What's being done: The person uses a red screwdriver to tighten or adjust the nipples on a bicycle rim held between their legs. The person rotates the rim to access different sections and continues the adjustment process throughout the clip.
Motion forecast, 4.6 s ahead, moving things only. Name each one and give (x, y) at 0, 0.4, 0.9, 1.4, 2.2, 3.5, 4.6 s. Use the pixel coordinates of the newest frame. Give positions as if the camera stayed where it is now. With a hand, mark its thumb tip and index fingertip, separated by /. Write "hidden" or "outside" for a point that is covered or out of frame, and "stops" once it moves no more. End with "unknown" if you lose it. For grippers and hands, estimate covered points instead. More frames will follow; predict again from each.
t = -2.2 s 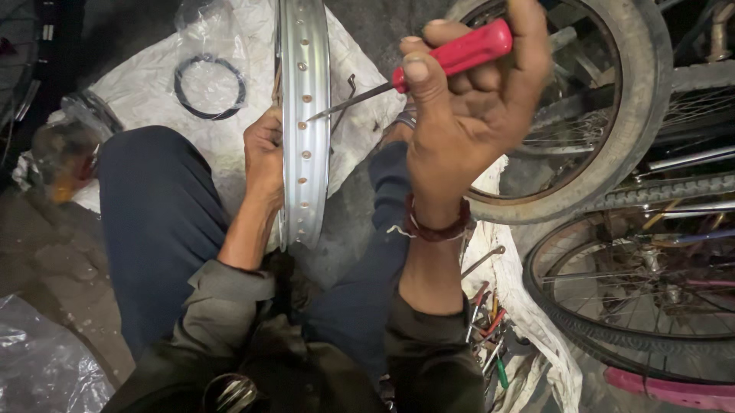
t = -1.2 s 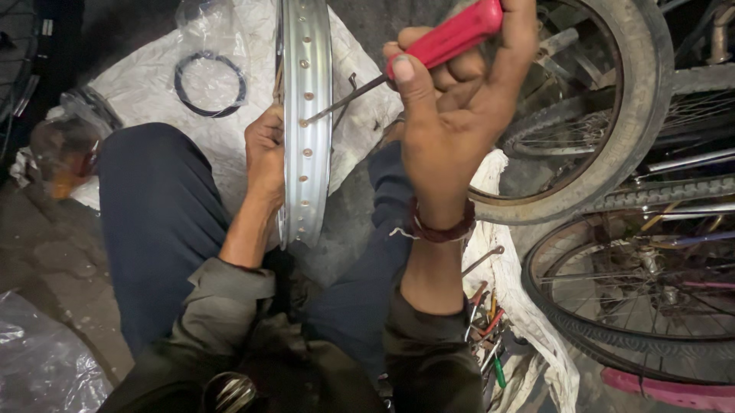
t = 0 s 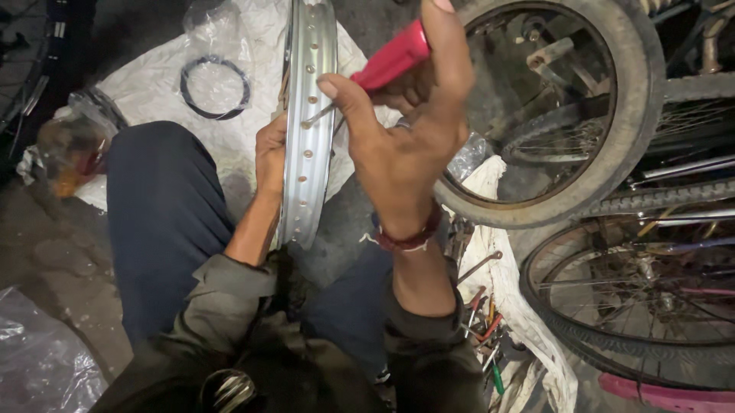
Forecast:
red-handled screwdriver: (377, 71) (380, 65) (385, 64) (373, 70) (385, 67) (395, 79) (451, 71)
silver spoked wheel rim: (308, 118) (308, 120) (309, 119) (309, 117) (311, 118) (315, 146) (310, 130)
left hand: (308, 137)/(317, 120) (308, 133)/(313, 122) (306, 130)/(315, 124) (305, 122)/(314, 124) (309, 121)/(317, 118) (321, 144)/(323, 133) (311, 142)/(315, 122)
right hand: (334, 80)/(438, 13) (348, 78)/(450, 18) (346, 70)/(452, 24) (329, 73)/(445, 17) (354, 73)/(458, 24) (388, 77)/(450, 7) (428, 69)/(551, 50)

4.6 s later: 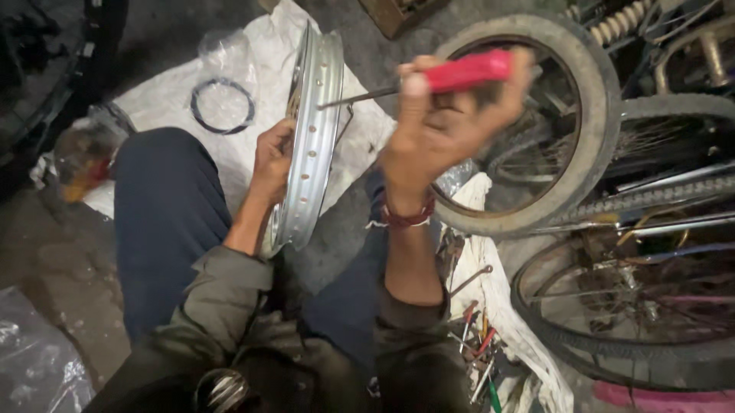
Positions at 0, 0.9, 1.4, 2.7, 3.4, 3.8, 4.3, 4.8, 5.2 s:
red-handled screwdriver: (434, 80) (344, 63) (341, 62) (330, 77) (326, 90) (327, 96) (331, 102) (336, 100) (336, 97)
silver spoked wheel rim: (308, 140) (314, 121) (315, 122) (306, 123) (301, 125) (309, 128) (299, 134) stops
left hand: (308, 151)/(313, 133) (318, 165)/(323, 151) (325, 160)/(331, 134) (326, 151)/(325, 121) (305, 127)/(282, 122) (299, 124)/(281, 132) (317, 142)/(319, 118) (319, 146)/(324, 132) (311, 148)/(315, 139)
right hand: (416, 78)/(513, 66) (342, 72)/(344, 35) (336, 64)/(343, 47) (318, 79)/(326, 54) (318, 97)/(321, 71) (319, 106)/(326, 76) (314, 102)/(324, 76) (320, 102)/(330, 79) (320, 99)/(330, 76)

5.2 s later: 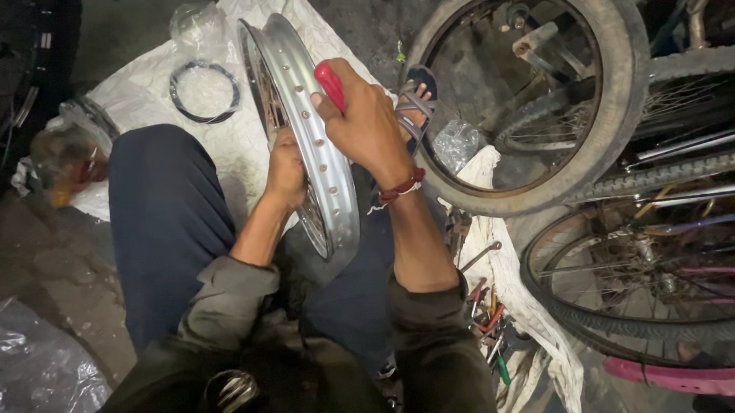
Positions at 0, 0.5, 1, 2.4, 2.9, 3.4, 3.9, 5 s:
red-handled screwdriver: (334, 93) (337, 95) (336, 96) (388, 79) (384, 76) (376, 77) (284, 54) (327, 62)
left hand: (311, 143)/(314, 134) (320, 151)/(323, 132) (321, 147)/(321, 136) (326, 154)/(335, 148) (326, 154)/(337, 146) (326, 158)/(337, 147) (326, 163)/(335, 157) (328, 161)/(334, 156)
right hand: (318, 97)/(326, 70) (320, 98)/(328, 71) (319, 101)/(328, 74) (406, 89)/(484, 23) (404, 80)/(481, 18) (389, 77)/(468, 16) (277, 62)/(293, 41) (327, 35)/(325, 38)

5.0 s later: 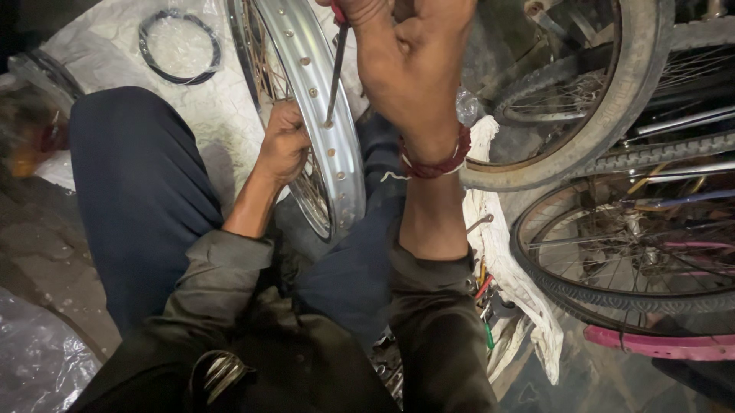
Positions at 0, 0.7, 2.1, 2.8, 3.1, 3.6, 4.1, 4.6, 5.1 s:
red-handled screwdriver: (342, 17) (345, 20) (348, 36) (366, 16) (365, 16) (363, 16) (360, 18) (355, 14) (338, 24)
left hand: (325, 130)/(332, 123) (322, 132)/(332, 124) (323, 135)/(332, 125) (323, 130)/(330, 121) (324, 129)/(330, 120) (321, 132)/(330, 122) (324, 131)/(331, 121) (323, 128)/(332, 122) (284, 108)/(322, 108)
right hand: outside outside outside/(357, 5) (351, 15)/outside (348, 17)/outside (347, 19)/(386, 1) (342, 20)/(382, 1) (335, 20)/outside (346, 11)/(328, 6)

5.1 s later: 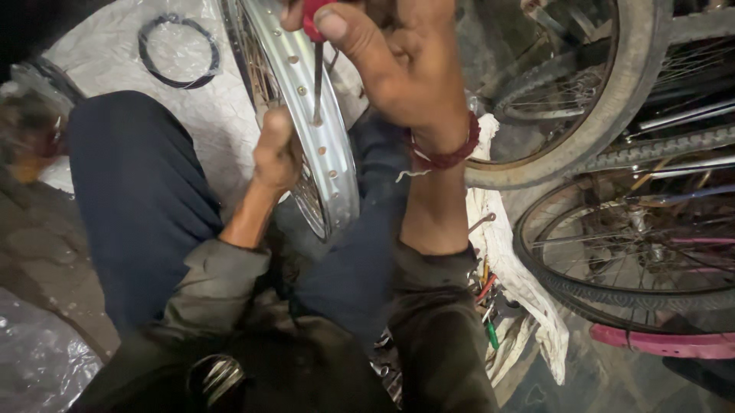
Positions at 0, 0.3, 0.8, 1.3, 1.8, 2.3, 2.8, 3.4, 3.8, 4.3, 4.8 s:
red-handled screwdriver: (317, 23) (315, 17) (337, 37) (303, 59) (347, 71) (347, 66) (326, 84) (313, 115) (334, 89) (354, 85) (370, 80)
silver spoked wheel rim: (303, 109) (301, 108) (307, 121) (307, 133) (307, 128) (309, 128) (315, 136) (316, 145) (304, 129) (304, 130) (306, 123)
left hand: (277, 109)/(316, 108) (303, 118)/(315, 105) (327, 158)/(324, 128) (354, 188)/(330, 156) (308, 156)/(314, 150) (307, 149)/(315, 141) (307, 150)/(314, 148) (314, 161)/(315, 151) (307, 167)/(319, 134) (306, 166)/(328, 126) (310, 163)/(322, 125)
right hand: (323, 10)/(307, 5) outside (359, 25)/(342, 24) (301, 77)/(313, 20) (340, 98)/(377, 6) (338, 105)/(352, 26) (322, 107)/(339, 39) (319, 105)/(304, 55) (304, 111)/(343, 39) (312, 110)/(409, 29) (324, 102)/(435, 29)

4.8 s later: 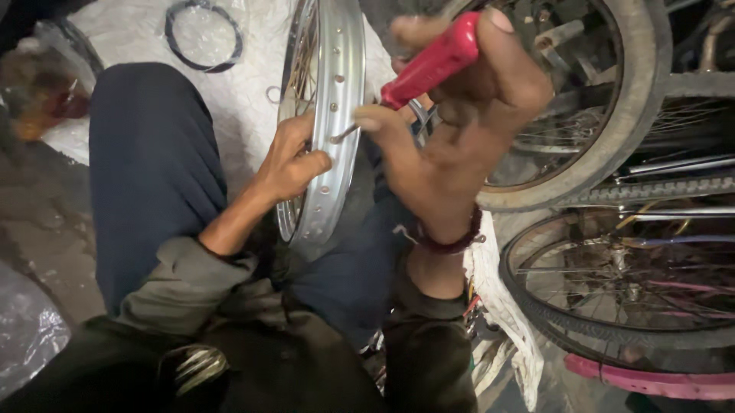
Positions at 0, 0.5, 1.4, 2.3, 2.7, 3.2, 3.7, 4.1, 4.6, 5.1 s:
red-handled screwdriver: (411, 83) (385, 115) (416, 38) (364, 75) (362, 77) (371, 80) (460, 53) (551, 95) (500, 119) (489, 113)
left hand: (325, 159)/(341, 125) (326, 158)/(343, 121) (332, 141)/(343, 139) (330, 119)/(339, 107) (330, 121)/(342, 106) (327, 121)/(332, 118) (326, 120)/(330, 109) (317, 133)/(331, 104) (322, 120)/(330, 103) (322, 121)/(332, 101)
right hand: (362, 98)/(483, 42) (369, 119)/(438, 61) (400, 46)/outside (343, 88)/(350, 37) (343, 90)/(350, 41) (352, 94)/(360, 43) (439, 40)/(481, 7) (534, 89)/(591, 73) (538, 133)/(598, 107) (529, 130)/(578, 101)

